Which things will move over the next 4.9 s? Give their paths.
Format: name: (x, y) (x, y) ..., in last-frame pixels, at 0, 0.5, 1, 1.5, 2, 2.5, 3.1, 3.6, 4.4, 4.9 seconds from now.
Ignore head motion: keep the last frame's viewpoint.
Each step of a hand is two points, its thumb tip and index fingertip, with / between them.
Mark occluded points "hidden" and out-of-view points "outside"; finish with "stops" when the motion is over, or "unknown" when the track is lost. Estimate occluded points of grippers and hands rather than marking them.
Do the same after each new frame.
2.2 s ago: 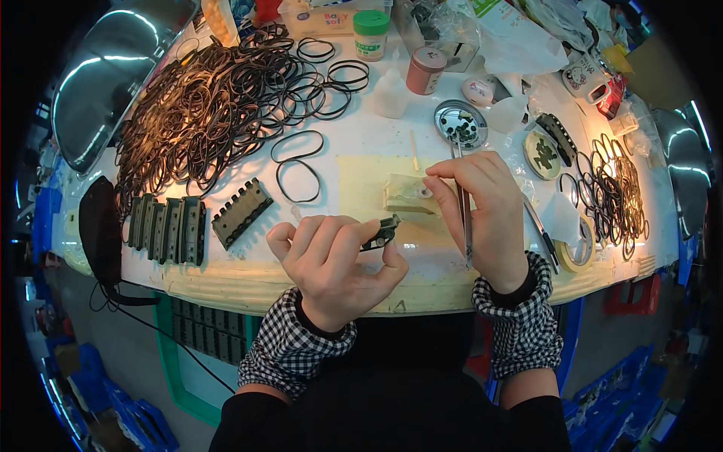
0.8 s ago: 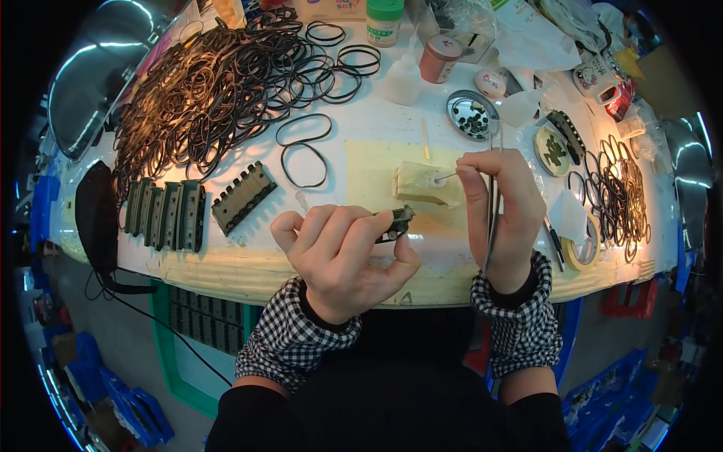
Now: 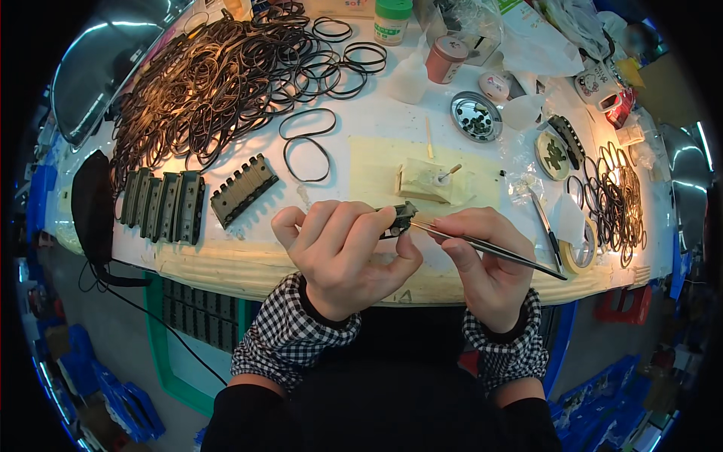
metal tweezers: (490, 247) (490, 250) (485, 240) (483, 231) (487, 232) (484, 231) (483, 228) (481, 235) (528, 207) (497, 209)
right hand: (437, 245)/(442, 223) (433, 243)/(435, 227) (432, 241)/(431, 228) (430, 234)/(437, 223) (430, 240)/(445, 226) (425, 238)/(437, 223) (427, 237)/(437, 221) (424, 241)/(438, 227) (483, 189)/(492, 176) (461, 183)/(472, 173)

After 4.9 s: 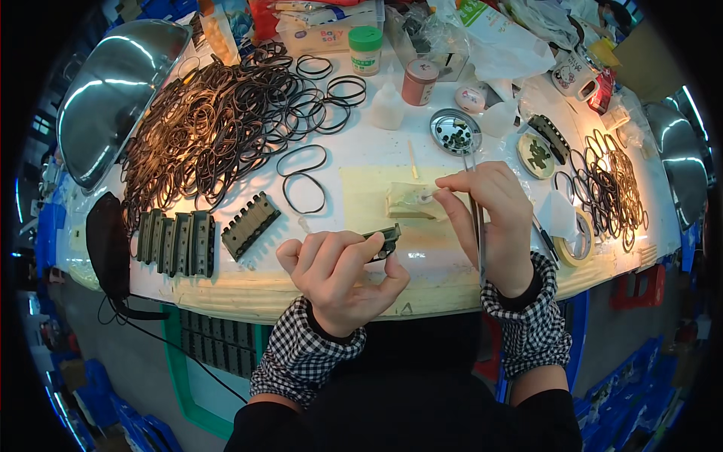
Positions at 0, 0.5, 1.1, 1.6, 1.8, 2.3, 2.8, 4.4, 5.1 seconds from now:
dark green plastic model part: (383, 242) (384, 244) (386, 242) (378, 254) (393, 274) (401, 285) (401, 285) (386, 248) (391, 249)
metal tweezers: (478, 217) (461, 236) (490, 227) (498, 240) (485, 260) (484, 267) (484, 267) (485, 280) (482, 286)
thin wooden glue applicator stick: (435, 189) (413, 232) (437, 202) (440, 226) (428, 253) (439, 257) (442, 256) (434, 201) (434, 201)
left hand: (383, 258)/(375, 245) (388, 259)/(378, 247) (384, 260)/(377, 247) (368, 259)/(360, 244) (361, 254)/(370, 257) (370, 260)/(380, 263) (371, 260)/(380, 263) (391, 267)/(382, 252) (404, 265)/(381, 255)
right hand: (442, 198)/(450, 188) (414, 229)/(422, 221) (439, 204)/(448, 199) (446, 223)/(457, 212) (430, 250)/(435, 238) (425, 260)/(433, 251) (423, 258)/(432, 248) (424, 284)/(429, 256) (419, 282)/(426, 269)

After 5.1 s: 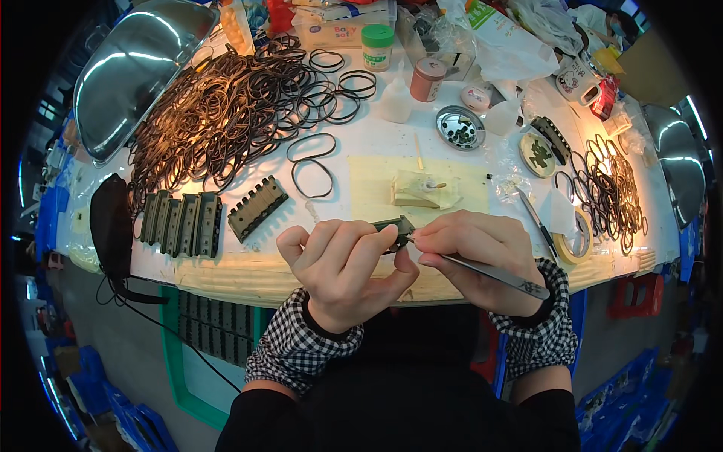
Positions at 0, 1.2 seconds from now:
metal tweezers: (483, 268) (453, 249)
right hand: (422, 262)/(430, 249) (422, 247)/(414, 221)

